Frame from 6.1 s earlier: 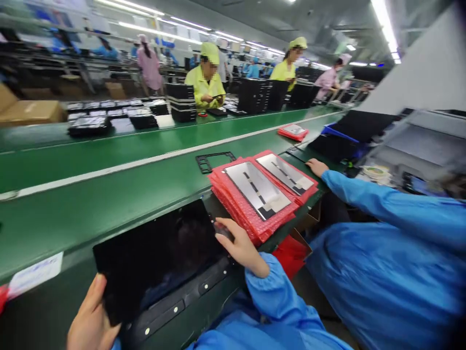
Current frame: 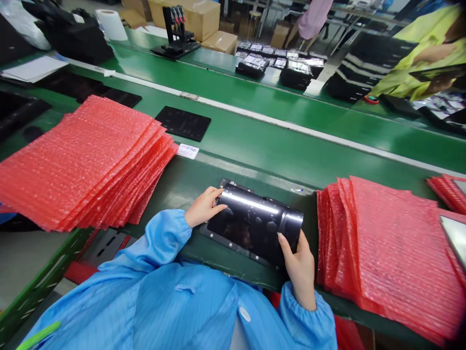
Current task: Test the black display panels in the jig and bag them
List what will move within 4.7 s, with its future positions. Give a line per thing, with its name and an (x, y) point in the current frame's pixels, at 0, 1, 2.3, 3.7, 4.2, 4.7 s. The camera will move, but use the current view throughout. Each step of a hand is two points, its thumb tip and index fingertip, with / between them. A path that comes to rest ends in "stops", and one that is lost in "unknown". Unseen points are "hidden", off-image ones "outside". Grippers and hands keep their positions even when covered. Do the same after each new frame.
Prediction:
black display panel: (256, 222) (255, 220) (257, 224) hidden (293, 143) (296, 147)
red bubble bag: (400, 253) (400, 253) (400, 253) (400, 253) (400, 253) (393, 245)
right hand: (281, 234)/(293, 222) (277, 234)/(294, 224) (249, 206)/(255, 198) (302, 242)/(302, 222) (376, 323)/(359, 285) (454, 278)/(436, 266)

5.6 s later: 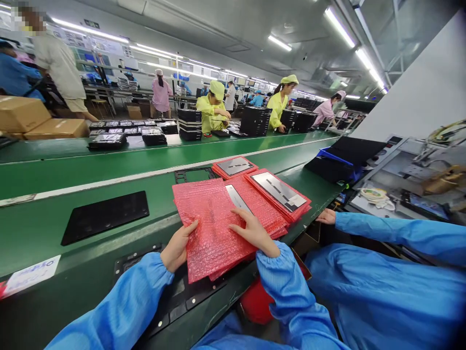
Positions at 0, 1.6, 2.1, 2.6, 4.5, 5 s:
black display panel: (240, 201) (180, 234) (166, 284) (169, 240) (211, 201) (188, 236)
black plastic frame: (194, 175) (194, 175) (194, 175) (194, 175) (154, 270) (130, 291)
right hand: (230, 225)/(230, 210) (198, 233)/(197, 217) (182, 251)/(173, 236) (203, 222)/(188, 231) (226, 232)/(235, 216) (216, 235)/(216, 226)

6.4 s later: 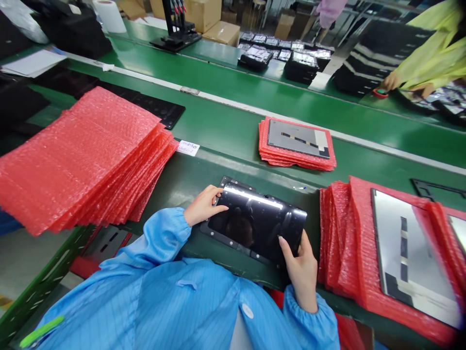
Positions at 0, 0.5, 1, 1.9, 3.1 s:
black display panel: (257, 220) (255, 221) (247, 220) (245, 219) (243, 215)
stack of panels in red bubble bags: (297, 144) (297, 144) (297, 144) (297, 144) (254, 128)
left hand: (227, 207)/(226, 193) (225, 208)/(226, 193) (224, 202)/(225, 192) (231, 188)/(230, 182) unknown
right hand: (281, 238)/(300, 225) (281, 237)/(296, 224) (279, 236)/(285, 221) (277, 249)/(285, 222) (278, 116)/(275, 122)

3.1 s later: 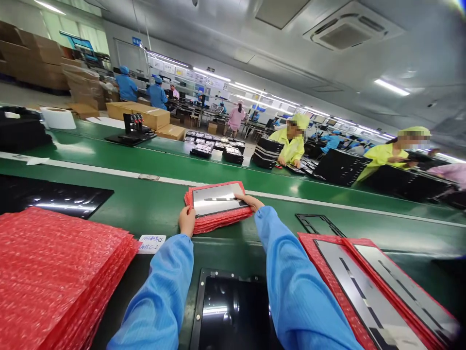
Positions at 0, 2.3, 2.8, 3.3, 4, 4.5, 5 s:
black display panel: (237, 313) (237, 313) (237, 313) (237, 313) (237, 313) (230, 317) (236, 324)
stack of panels in red bubble bags: (218, 205) (344, 340) (424, 321) (400, 303) (383, 297) stops

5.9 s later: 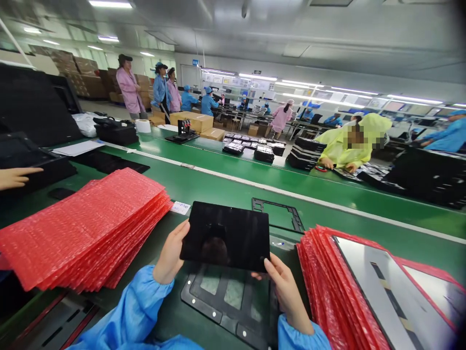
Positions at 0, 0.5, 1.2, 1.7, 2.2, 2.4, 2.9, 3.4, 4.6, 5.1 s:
black display panel: (226, 236) (235, 234) (229, 184) (215, 188) stops
black display panel: (386, 295) (386, 295) (386, 295) (386, 295) (386, 295) (386, 295) (386, 295) (386, 295) (248, 331) (235, 272)
black plastic frame: (277, 215) (277, 215) (277, 215) (277, 215) (249, 208) (239, 205) (232, 249) (232, 283) hidden hidden
left hand: (192, 223)/(196, 215) (211, 245)/(217, 235) (216, 173)/(212, 176) (237, 190)/(230, 185) unknown
right hand: (265, 258)/(259, 248) (260, 258)/(261, 244) (252, 260)/(252, 249) (253, 261)/(253, 249) (256, 258)/(255, 248) (258, 258)/(257, 247) (321, 306)/(324, 289) outside (319, 322)/(308, 323) unknown

